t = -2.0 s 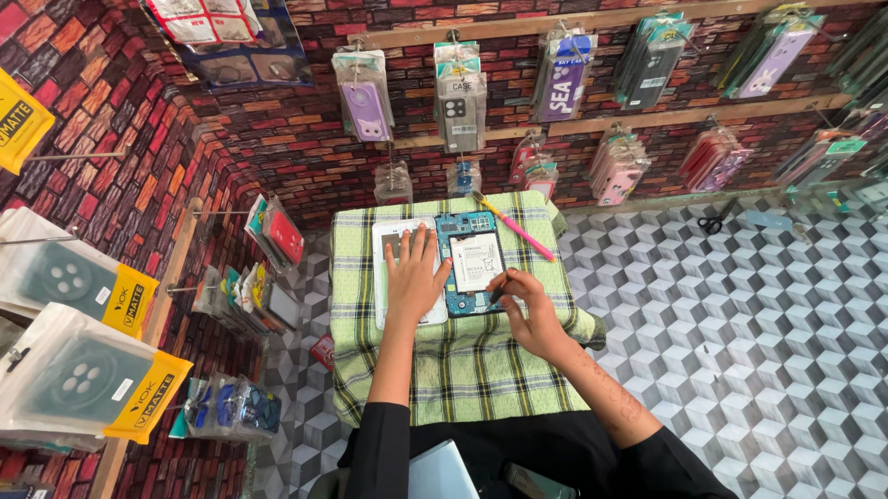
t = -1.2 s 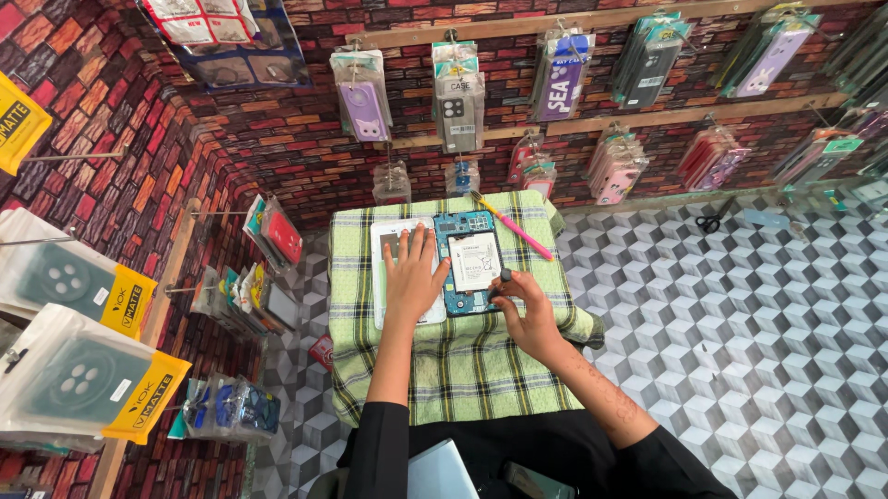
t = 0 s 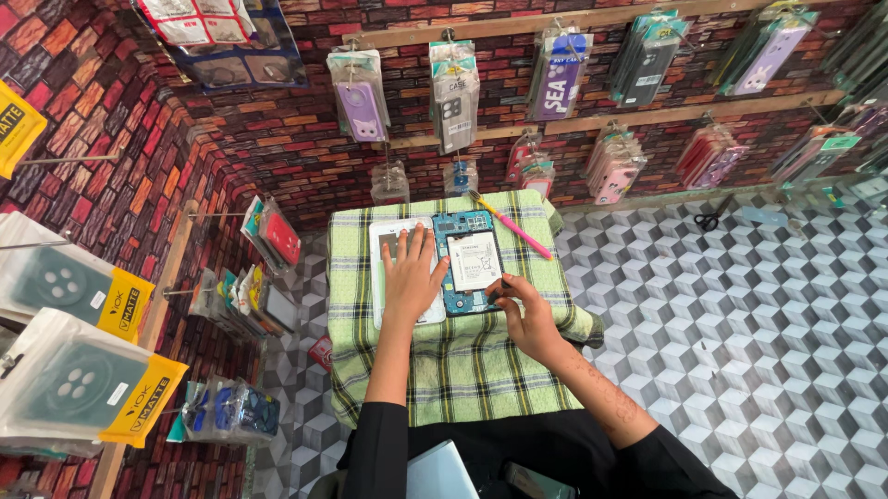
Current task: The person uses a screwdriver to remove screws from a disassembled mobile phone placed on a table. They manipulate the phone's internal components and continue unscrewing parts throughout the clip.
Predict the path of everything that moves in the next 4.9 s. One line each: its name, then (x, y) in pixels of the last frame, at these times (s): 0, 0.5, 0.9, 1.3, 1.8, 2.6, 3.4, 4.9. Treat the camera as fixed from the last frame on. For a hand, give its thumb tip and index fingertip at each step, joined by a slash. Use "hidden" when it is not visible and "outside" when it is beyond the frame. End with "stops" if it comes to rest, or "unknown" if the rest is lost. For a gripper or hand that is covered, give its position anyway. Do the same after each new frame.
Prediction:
left hand: (446, 258)/(429, 233) (446, 258)/(430, 233) (445, 256)/(431, 233) (445, 256)/(430, 232) (443, 253)/(429, 231) (443, 253)/(430, 231) (470, 281)/(427, 232) (470, 281)/(427, 230)

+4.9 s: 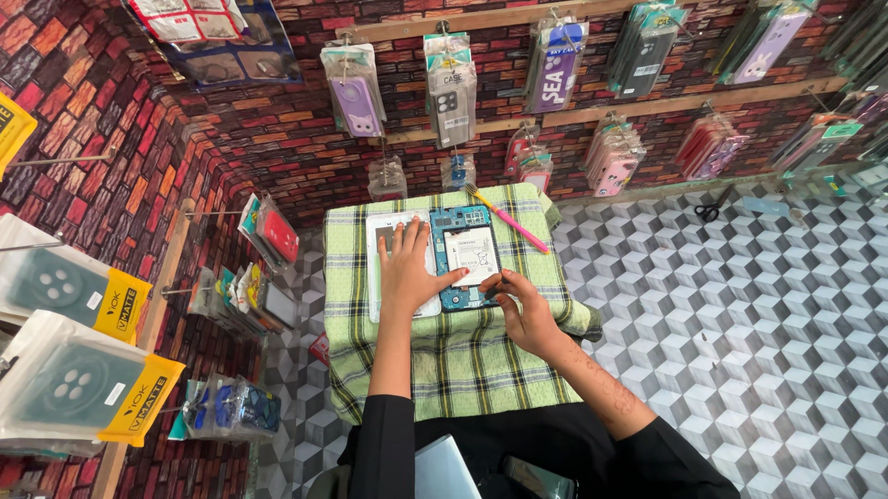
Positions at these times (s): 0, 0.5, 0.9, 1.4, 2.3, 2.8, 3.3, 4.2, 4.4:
black and orange screwdriver: (497, 284) (504, 282) (480, 262) (461, 231) (459, 236) (459, 235) (481, 200) (459, 194) (460, 194)
left hand: (468, 276)/(424, 225) (439, 245)/(425, 220) (416, 236)/(400, 215) (423, 252)/(408, 219) (423, 254)/(411, 219) (425, 257)/(411, 219) (423, 257)/(411, 220) (450, 268)/(412, 221) (449, 268)/(414, 222)
right hand: (502, 296)/(502, 271) (503, 294)/(516, 269) (470, 269)/(492, 251) (452, 242)/(472, 216) (451, 245)/(469, 219) (451, 245)/(469, 219) (468, 211)/(504, 185) (453, 191)/(476, 173) (455, 192)/(477, 172)

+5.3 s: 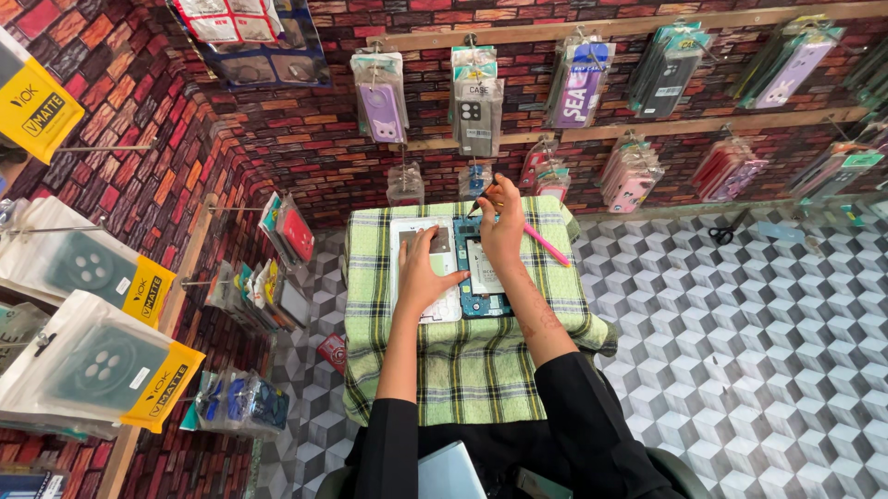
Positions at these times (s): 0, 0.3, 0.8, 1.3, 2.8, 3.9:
black and orange screwdriver: (483, 198) (479, 196) (480, 197) (480, 200) (483, 200) (457, 224)
left hand: (468, 275)/(436, 227) (468, 276)/(436, 228) (468, 277)/(436, 229) (468, 276)/(436, 231) (468, 278)/(437, 232) (425, 257)/(422, 228)
right hand: (487, 200)/(499, 175) (476, 203)/(489, 178) (481, 204)/(495, 173) (483, 208)/(493, 175) (487, 205)/(504, 180) (459, 230)/(464, 194)

